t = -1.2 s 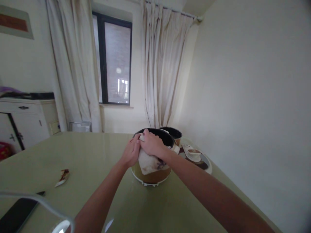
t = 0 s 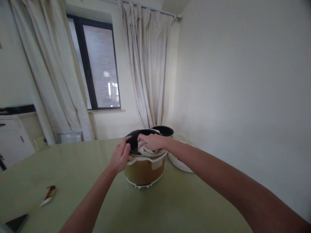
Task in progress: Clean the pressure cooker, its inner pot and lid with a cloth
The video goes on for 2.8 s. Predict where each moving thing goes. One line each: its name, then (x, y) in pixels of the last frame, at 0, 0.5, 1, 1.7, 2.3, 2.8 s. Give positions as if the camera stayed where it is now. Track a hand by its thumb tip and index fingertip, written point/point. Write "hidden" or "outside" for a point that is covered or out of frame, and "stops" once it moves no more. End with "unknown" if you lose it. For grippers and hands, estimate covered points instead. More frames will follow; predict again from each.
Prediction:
gold pressure cooker body: (145, 161) (145, 160) (144, 160) (142, 161) (138, 158) (139, 158)
beige patterned cloth: (148, 150) (147, 151) (152, 149) (141, 151) (150, 145) (139, 148)
left hand: (129, 143)/(131, 137) (129, 143)/(132, 138) (128, 143)/(133, 140) (132, 144)/(134, 147) (140, 144)/(139, 148) (127, 149)/(131, 154)
right hand: (139, 146)/(138, 142) (145, 165)/(144, 152) (148, 154)/(151, 151) (138, 159)/(142, 152) (146, 151)/(148, 147) (133, 156)/(139, 151)

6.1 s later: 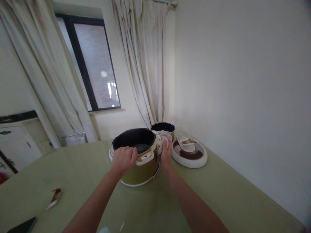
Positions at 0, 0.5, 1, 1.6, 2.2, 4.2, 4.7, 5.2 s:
gold pressure cooker body: (137, 157) (135, 158) (134, 158) (136, 158) (135, 159) (133, 160) (132, 162) (128, 163)
beige patterned cloth: (164, 140) (162, 155) (140, 152) (137, 158) (138, 157) hidden (149, 176) (149, 172)
left hand: (135, 148)/(133, 156) (135, 147)/(134, 153) (126, 149)/(126, 155) (127, 149)/(127, 155) (127, 147)/(127, 156) (136, 147)/(135, 157) (136, 156)/(127, 158) (127, 150)/(127, 160)
right hand: (165, 139)/(164, 136) (167, 149)/(165, 143) (131, 171)/(128, 156) (138, 166)/(126, 149) (137, 162)/(127, 149) unknown

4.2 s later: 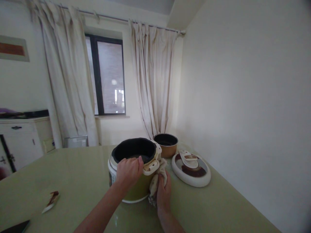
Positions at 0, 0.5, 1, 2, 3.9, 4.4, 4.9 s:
gold pressure cooker body: (135, 170) (134, 172) (130, 173) (144, 172) (140, 174) (142, 174) (143, 172)
beige patterned cloth: hidden (149, 190) (150, 186) hidden (145, 175) (168, 179) (167, 190)
left hand: (139, 157)/(137, 167) (138, 166)/(129, 167) (131, 159)/(129, 169) (143, 158)/(142, 170) (138, 160)/(137, 165) (137, 161)/(137, 168) (142, 174)/(134, 170)

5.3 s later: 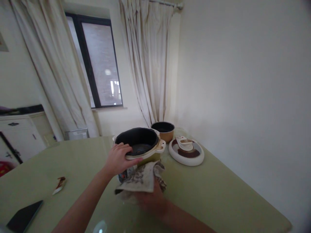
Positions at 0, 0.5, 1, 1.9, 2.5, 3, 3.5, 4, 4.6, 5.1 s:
gold pressure cooker body: (138, 155) (136, 157) (138, 155) (134, 160) (134, 159) (134, 158) (135, 158) (137, 156) stops
beige patterned cloth: (141, 179) (146, 161) (136, 160) (155, 144) (141, 165) (147, 164) (151, 160) (163, 153) (145, 177) (162, 155)
left hand: (142, 159)/(131, 157) (122, 143)/(128, 146) (126, 150)/(127, 152) (135, 157)/(131, 155) (124, 156)/(125, 162) (136, 155)/(138, 159) (130, 152)/(130, 157) (135, 151)/(134, 157) (133, 146)/(130, 153) (127, 143)/(133, 150)
right hand: (136, 192)/(130, 182) (135, 177)/(134, 160) (125, 183)/(123, 167) (156, 146)/(155, 138) (140, 182)/(139, 165) (144, 178)/(144, 164) (147, 172)/(148, 161) (162, 153)/(162, 148) (143, 188)/(138, 189) (159, 154)/(160, 146)

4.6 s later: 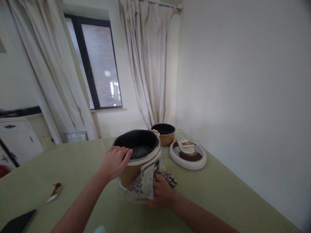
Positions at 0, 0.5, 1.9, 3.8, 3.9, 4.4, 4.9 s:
beige patterned cloth: (145, 183) (163, 159) (135, 170) (131, 161) (143, 159) (143, 158) (148, 154)
left hand: (132, 150)/(129, 157) (126, 147)/(132, 154) (121, 143)/(131, 147) unknown
right hand: (143, 195)/(137, 196) (160, 158)/(160, 149) (119, 189)/(119, 188) (123, 163)/(128, 151) (135, 153)/(138, 148) (125, 155)/(132, 152) (140, 152)/(141, 147)

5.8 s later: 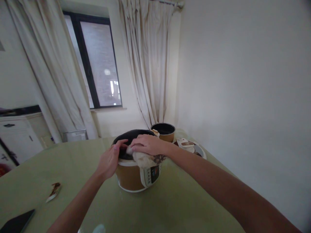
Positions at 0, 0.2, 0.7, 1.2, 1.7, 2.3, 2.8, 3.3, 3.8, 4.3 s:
beige patterned cloth: (145, 159) (154, 148) (129, 160) (156, 148) (142, 162) (144, 169) (169, 177) (154, 156) (161, 154) (163, 155)
left hand: (118, 144)/(127, 142) (120, 144)/(129, 144) (115, 142)/(127, 143) (134, 160)/(130, 159) (128, 162)/(126, 161) (133, 160)/(125, 162) (134, 165)/(126, 162) (143, 167)/(130, 165) (157, 162)/(143, 166) (134, 158)/(128, 165)
right hand: (133, 149)/(131, 147) (147, 145)/(144, 143) (113, 177)/(116, 149) (151, 153)/(151, 138) (138, 178)/(133, 172) (143, 187)/(141, 176) (164, 157)/(161, 161) (155, 164)/(155, 153) (163, 161)/(163, 152) (161, 158)/(162, 149)

